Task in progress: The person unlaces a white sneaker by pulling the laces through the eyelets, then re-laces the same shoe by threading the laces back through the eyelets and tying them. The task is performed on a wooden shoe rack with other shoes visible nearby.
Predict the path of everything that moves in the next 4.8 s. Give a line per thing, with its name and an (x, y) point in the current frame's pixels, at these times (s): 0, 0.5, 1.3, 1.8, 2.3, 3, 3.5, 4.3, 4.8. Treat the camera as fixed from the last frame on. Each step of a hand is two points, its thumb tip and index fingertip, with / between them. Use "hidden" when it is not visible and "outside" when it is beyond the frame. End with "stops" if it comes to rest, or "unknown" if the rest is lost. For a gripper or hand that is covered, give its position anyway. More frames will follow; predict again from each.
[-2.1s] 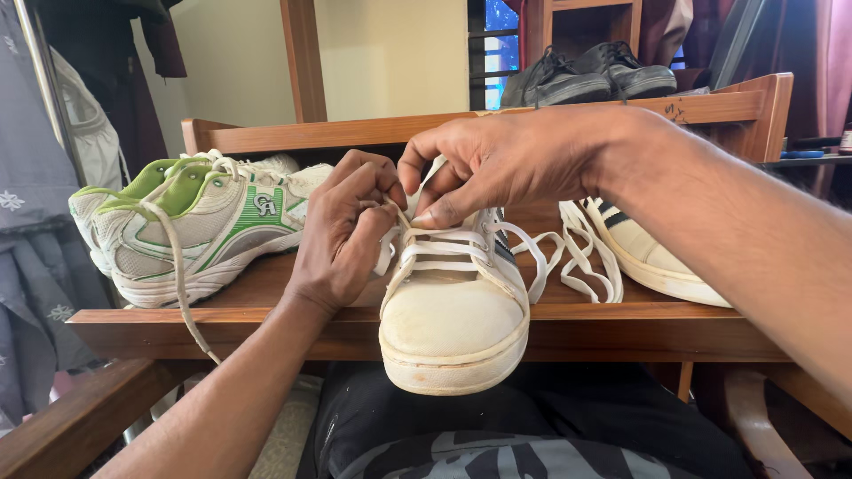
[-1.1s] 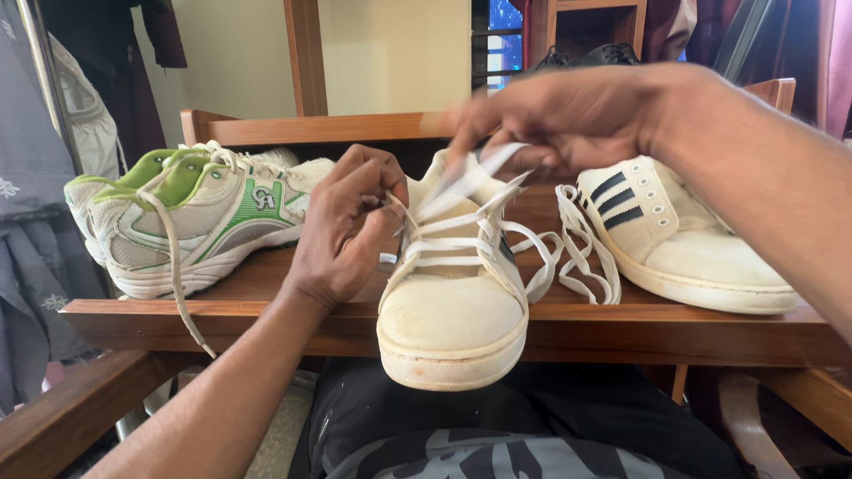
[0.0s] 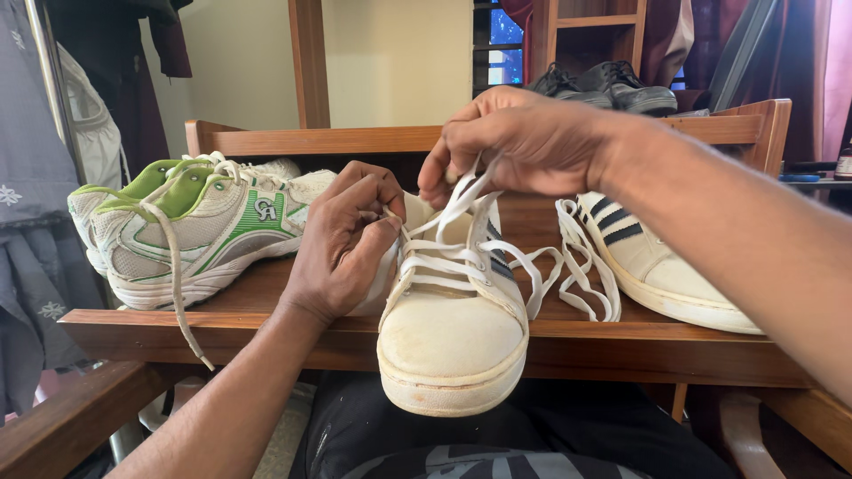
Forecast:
white shoelace: (449, 233) (444, 242) (448, 250) (448, 250) (459, 256) (461, 254) (454, 240) (457, 239) (461, 258)
left hand: (391, 222)/(391, 220) (390, 222)/(390, 220) (409, 216)/(396, 218) (423, 217)/(420, 208) (464, 237)/(484, 240) (479, 223)/(479, 244) (442, 170)/(429, 216) (454, 196)/(463, 220) (494, 239)/(489, 249)
right hand: (450, 161)/(450, 179) (445, 226)/(422, 205) (483, 125)/(480, 99) (503, 262)/(465, 222) (520, 247)/(496, 225) (524, 251)/(494, 230) stops

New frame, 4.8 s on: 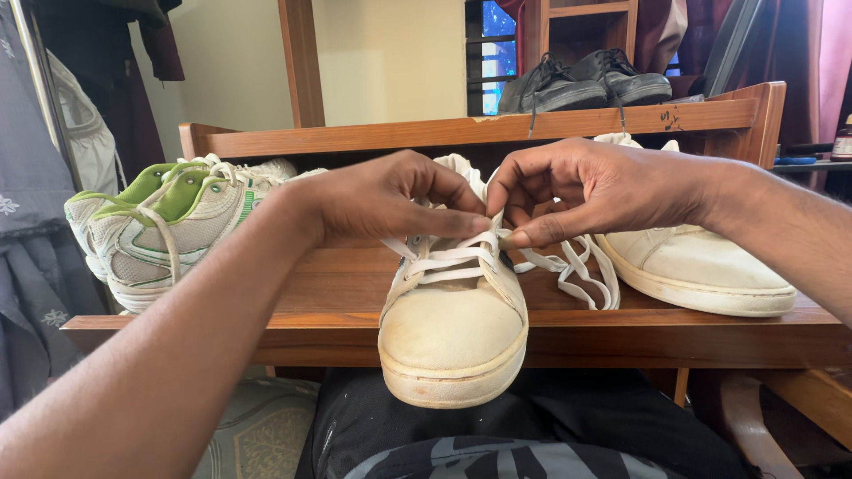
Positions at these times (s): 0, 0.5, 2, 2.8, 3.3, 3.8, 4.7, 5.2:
white shoelace: (450, 253) (447, 238) (437, 251) (438, 248) (431, 257) (422, 246) (431, 257) (403, 231)
left hand: (484, 233)/(480, 244) (429, 152)/(445, 198) (462, 218)/(463, 235) (454, 196)/(464, 215) (460, 219)/(470, 227) (448, 184)/(466, 200) (466, 226)/(467, 231) (430, 133)/(444, 168)

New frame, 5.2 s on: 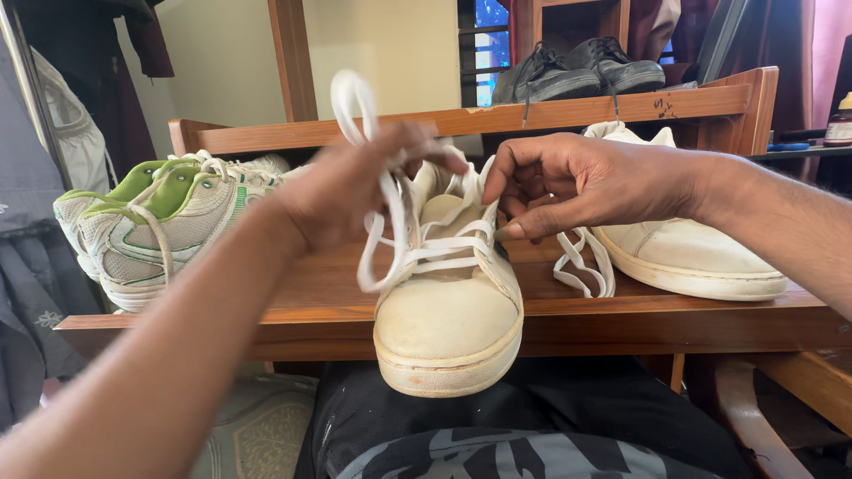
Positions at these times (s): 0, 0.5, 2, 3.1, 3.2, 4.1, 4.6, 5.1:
white shoelace: (397, 226) (418, 251) (427, 227) (424, 261) (424, 260) (447, 249) (444, 258) (439, 258)
left hand: (422, 126)/(437, 162) (382, 164)/(369, 99) (398, 211)/(399, 214) (401, 207)/(398, 218) (401, 209)/(398, 217) stops
right hand: (513, 234)/(486, 209) (462, 210)/(457, 193) (430, 169)/(422, 196) (426, 250)/(414, 249) (431, 253)/(418, 254) (443, 214)/(433, 205) (450, 226)/(455, 221) (436, 223)/(428, 205)

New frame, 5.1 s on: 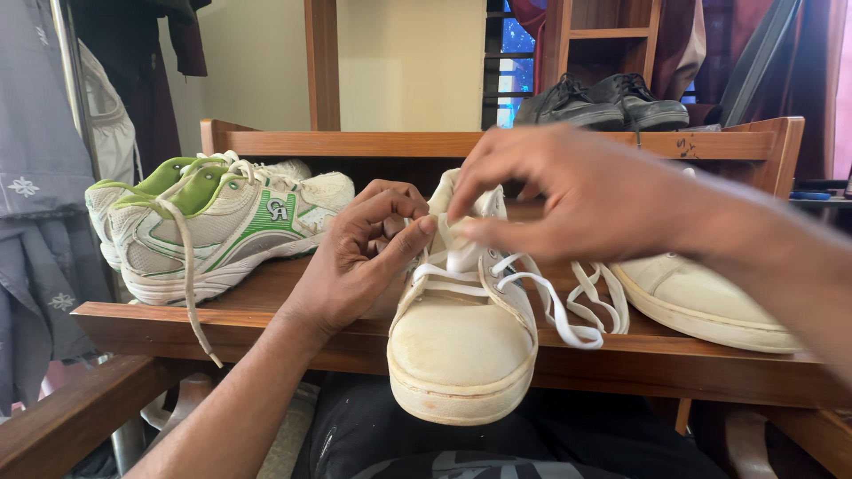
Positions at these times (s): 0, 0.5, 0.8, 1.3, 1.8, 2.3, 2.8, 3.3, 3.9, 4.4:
white shoelace: (470, 275) (460, 275) (480, 262) (462, 273) (483, 254) (502, 251) (511, 230) (524, 282) (464, 279) (502, 279)
left hand: (429, 225)/(424, 232) (426, 226)/(424, 228) (425, 225)/(423, 232) (428, 224)/(425, 229) (425, 224)/(425, 231) (440, 260)/(435, 235) (441, 274)/(436, 246) (449, 286)/(453, 278) (368, 225)/(376, 231) (493, 266)/(473, 252)
right hand: (470, 241)/(461, 222) (448, 261)/(434, 218) (512, 178)/(502, 144) (456, 263)/(460, 241) (534, 179)/(541, 165) (556, 175)/(544, 151) (541, 140)/(514, 93) (531, 273)/(490, 242) (527, 283)/(497, 251) (539, 284)/(518, 239)

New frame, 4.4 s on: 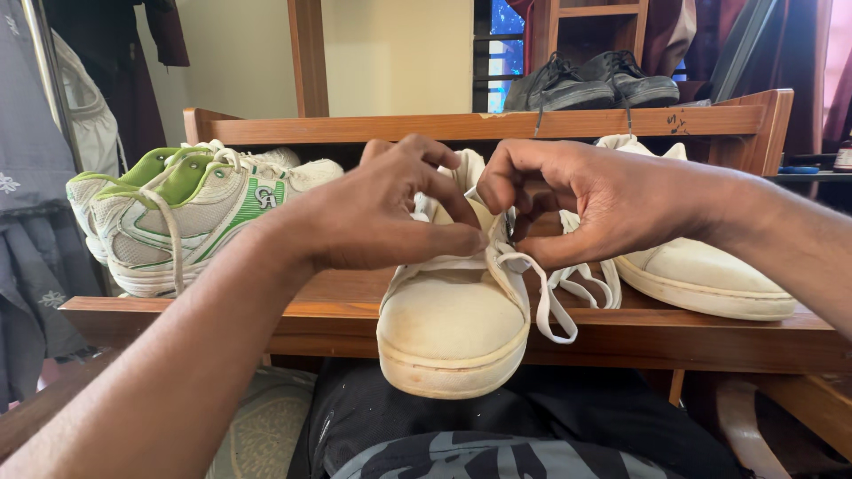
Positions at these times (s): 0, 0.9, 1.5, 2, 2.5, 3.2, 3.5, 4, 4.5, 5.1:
white shoelace: (486, 259) (440, 243) (515, 268) (421, 211) (425, 262) (391, 265) (407, 267) (513, 264) (413, 255) (401, 221)
left hand: (476, 247)/(457, 235) (360, 149)/(389, 171) (491, 260)/(478, 232) (339, 143)/(354, 141) (447, 209)/(449, 201) (314, 181)/(322, 183) (355, 181)/(334, 177) (453, 269)/(453, 269) (399, 150)/(386, 146) (354, 172)/(374, 185)
right hand: (523, 263)/(501, 219) (512, 270)/(492, 223) (513, 270)/(521, 221) (509, 271)/(529, 223) (515, 270)/(526, 224) (516, 270)/(540, 221) (514, 269)/(533, 227) (542, 266)/(493, 240) (525, 266)/(487, 236) (534, 254)/(497, 234)

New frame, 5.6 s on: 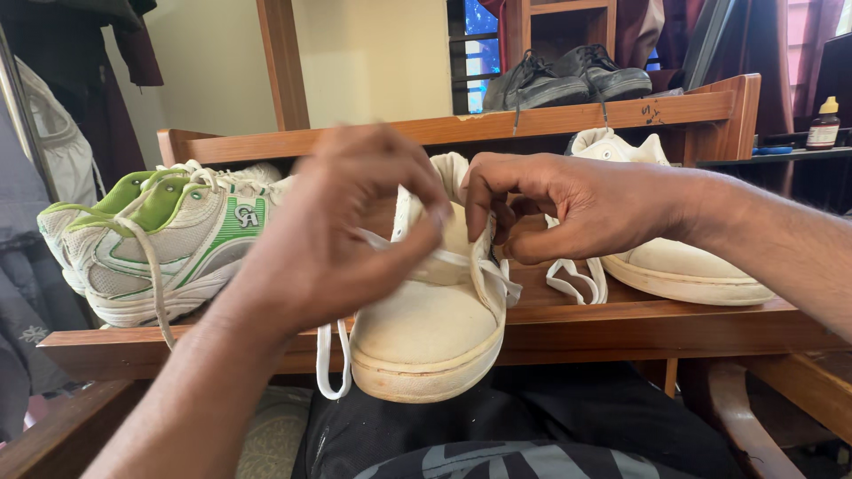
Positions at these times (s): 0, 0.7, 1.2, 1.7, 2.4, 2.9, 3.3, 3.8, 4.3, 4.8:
white shoelace: (446, 257) (372, 259) (387, 265) (350, 258) (322, 304) (372, 276) (380, 271) (481, 208) (481, 229) (441, 227)
left hand: (431, 224)/(424, 226) (343, 183)/(350, 185) (446, 273)/(443, 270) (284, 212)/(305, 221) (356, 266)/(328, 289) (391, 154)/(446, 158) (368, 278)/(399, 220) (381, 299)/(383, 282) (400, 301)/(391, 271) (393, 289)/(423, 255)
right hand: (515, 254)/(477, 238) (511, 259)/(473, 242) (509, 257)/(472, 243) (508, 258)/(475, 241) (448, 232)/(447, 265) (429, 213)/(401, 220) (485, 119)/(465, 157) (625, 66)/(613, 92) (489, 146)/(501, 141) (485, 216)/(467, 210)

